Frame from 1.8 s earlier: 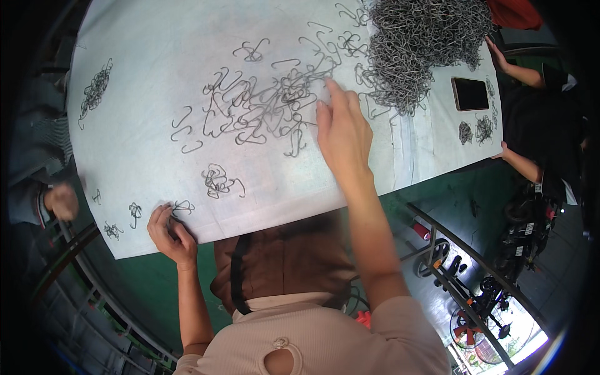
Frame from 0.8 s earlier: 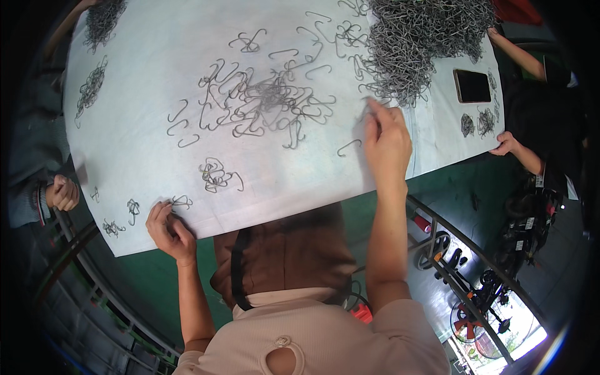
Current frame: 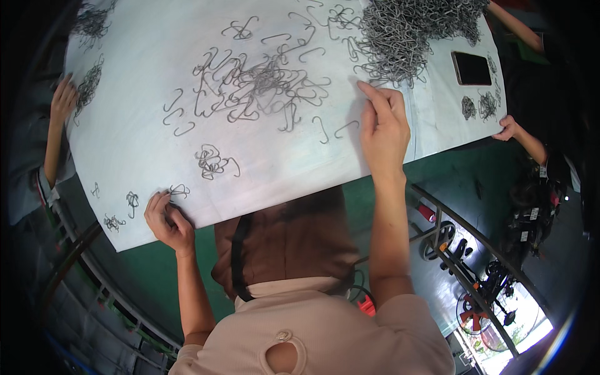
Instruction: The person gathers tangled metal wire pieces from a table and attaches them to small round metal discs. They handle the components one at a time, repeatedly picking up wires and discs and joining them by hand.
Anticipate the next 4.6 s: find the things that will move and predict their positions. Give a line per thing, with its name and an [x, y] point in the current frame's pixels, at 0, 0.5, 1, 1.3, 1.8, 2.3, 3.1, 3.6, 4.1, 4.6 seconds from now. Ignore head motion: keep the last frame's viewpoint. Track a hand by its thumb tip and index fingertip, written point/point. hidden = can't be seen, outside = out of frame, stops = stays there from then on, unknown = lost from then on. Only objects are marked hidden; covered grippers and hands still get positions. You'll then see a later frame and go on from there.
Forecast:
batch of loose wire hooks: [261, 84] [263, 82] [272, 79] stops
single wire hook: hidden hidden hidden [313, 63] [301, 62] [218, 149] hidden hidden hidden hidden
right hand: [367, 113]/[360, 87] [336, 91]/[319, 77] [346, 77]/[327, 58] [323, 64]/[323, 60] [306, 64]/[307, 58] [228, 149]/[228, 142] [339, 76]/[348, 78] [360, 77]/[351, 56] [328, 89]/[304, 64] [361, 86]/[339, 62]

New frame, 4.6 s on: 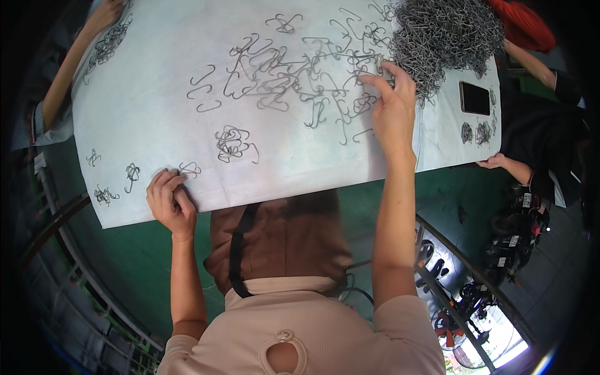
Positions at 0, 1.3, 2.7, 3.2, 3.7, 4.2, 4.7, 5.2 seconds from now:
batch of loose wire hooks: [300, 75] [290, 70] [307, 68] [324, 76] stops
left hand: [174, 188]/[181, 178] [176, 184]/[183, 176] [180, 184]/[185, 175] [217, 221]/[219, 219] [237, 183]/[224, 165] [221, 220]/[218, 218] [272, 220]/[265, 212] [307, 220]/[310, 211]
right hand: [380, 99]/[365, 74] [315, 93]/[322, 91] [322, 76]/[322, 54] [335, 200]/[341, 197] [335, 208]/[337, 204] [337, 204]/[343, 201] [323, 201]/[331, 200] [388, 144]/[388, 135]

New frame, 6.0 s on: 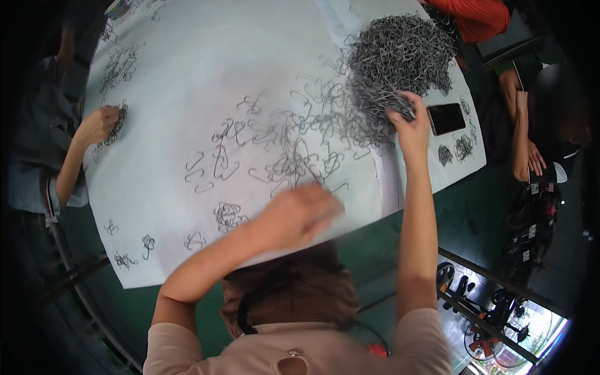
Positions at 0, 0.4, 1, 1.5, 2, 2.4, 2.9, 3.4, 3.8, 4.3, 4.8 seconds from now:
large tangled clump of wire hooks: [396, 70] [395, 73] [393, 77] [389, 77] [394, 66] [395, 72] [393, 78] [395, 76] [392, 78] [391, 77] [389, 85]
batch of loose wire hooks: [286, 145] [286, 145] [286, 145] [286, 145] [286, 145] [291, 147] [293, 144] [298, 143] [295, 147] [293, 146] [289, 145]
single wire hook: hidden hidden [331, 70] [305, 47] [229, 209] hidden hidden hidden hidden hidden hidden
left hand: [328, 218]/[336, 211] [324, 67]/[337, 62] [330, 67]/[320, 63] [308, 51]/[301, 48] [221, 208]/[223, 204] [275, 170]/[287, 161] [254, 123]/[273, 117] [311, 128]/[326, 117] [303, 126]/[320, 120] [315, 105]/[333, 107] [293, 126]/[313, 129]
right hand: [390, 111]/[398, 95] [393, 116]/[402, 96] [389, 121]/[404, 107] [387, 116]/[401, 103] [394, 111]/[406, 99] [394, 114]/[406, 101] [398, 116]/[410, 105] stops

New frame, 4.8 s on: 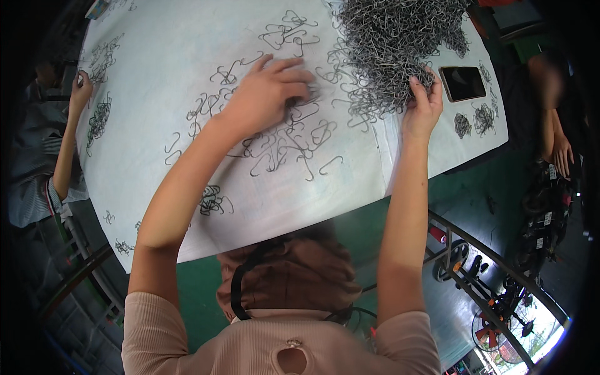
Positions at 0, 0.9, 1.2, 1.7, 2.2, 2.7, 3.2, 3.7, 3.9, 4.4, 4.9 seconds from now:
large tangled clump of wire hooks: [396, 43] [393, 52] [389, 33] [379, 34] [381, 32] [390, 35] [404, 36] [402, 31] [397, 34] [390, 37] [390, 37]
batch of loose wire hooks: [274, 114] [269, 119] [263, 113] [257, 111] [251, 106] [269, 117] [274, 112] [272, 106] stops
single wire hook: hidden hidden hidden hidden hidden hidden hidden [397, 71] [400, 71] [387, 70] [425, 100]
left hand: [280, 92]/[303, 94] [251, 74]/[260, 68] [240, 111]/[251, 102] [273, 126]/[283, 119] [300, 122]/[310, 109] [370, 8]/outside outside outside [348, 3]/outside [312, 11]/outside [374, 87]/[372, 82]
right hand: [411, 79]/[423, 67] [405, 76]/[416, 65] [393, 39]/[404, 30] [389, 13]/[402, 5] [381, 5]/outside [405, 1]/outside [307, 99]/[307, 86] [399, 75]/[401, 74] [400, 79]/[405, 76] [396, 80]/[389, 68] [428, 102]/[422, 93]

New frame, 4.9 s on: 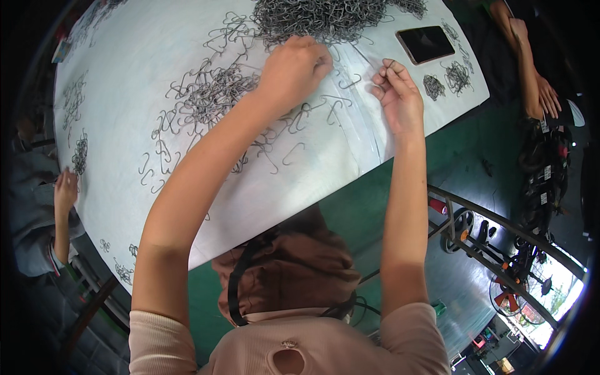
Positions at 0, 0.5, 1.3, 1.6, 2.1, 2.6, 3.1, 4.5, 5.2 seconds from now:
batch of loose wire hooks: [220, 103] [220, 103] [220, 103] [220, 103] [220, 103] [220, 103] [220, 103] [223, 105] [229, 118]
single wire hook: [385, 67] [393, 62] [253, 147] [192, 201] hidden hidden hidden hidden hidden
single wire hook: [330, 64] [333, 51] [185, 146] [187, 202] hidden hidden hidden hidden hidden
single wire hook: hidden hidden hidden [334, 96] [337, 98] [460, 86] hidden hidden hidden
left hand: [325, 66]/[323, 61] [327, 53]/[330, 46] [179, 153]/[180, 147] [179, 202]/[178, 197] [168, 242]/[159, 231] [173, 242]/[166, 230] [174, 245]/[173, 233] [182, 248]/[185, 237] [186, 249]/[189, 241]
right hand: [389, 70]/[381, 61] [395, 67]/[389, 57] [253, 154]/[250, 146] [203, 200]/[199, 194] [354, 95]/[358, 92] [460, 82]/[463, 84] [349, 77]/[350, 67] [280, 93]/[257, 83] [267, 114]/[247, 110]

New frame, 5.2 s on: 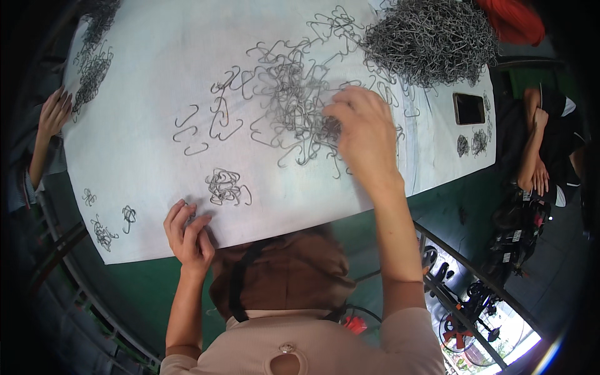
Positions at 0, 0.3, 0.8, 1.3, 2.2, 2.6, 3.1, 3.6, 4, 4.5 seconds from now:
batch of loose wire hooks: [300, 105] [304, 101] [301, 99] [286, 102] [295, 103] stops
single wire hook: hidden hidden hidden hidden [362, 69] [347, 60] [242, 175] hidden hidden hidden
single wire hook: hidden hidden hidden hidden hidden hidden hidden [355, 48] [359, 67] [282, 26]
right hand: [345, 120]/[328, 108] [317, 45]/[329, 25] [348, 106]/[355, 90] [290, 119]/[291, 96] [363, 68]/[369, 71] [347, 62]/[357, 65] [250, 177]/[253, 171] [365, 58]/[366, 53] [364, 69]/[372, 70] [284, 26]/[296, 27]

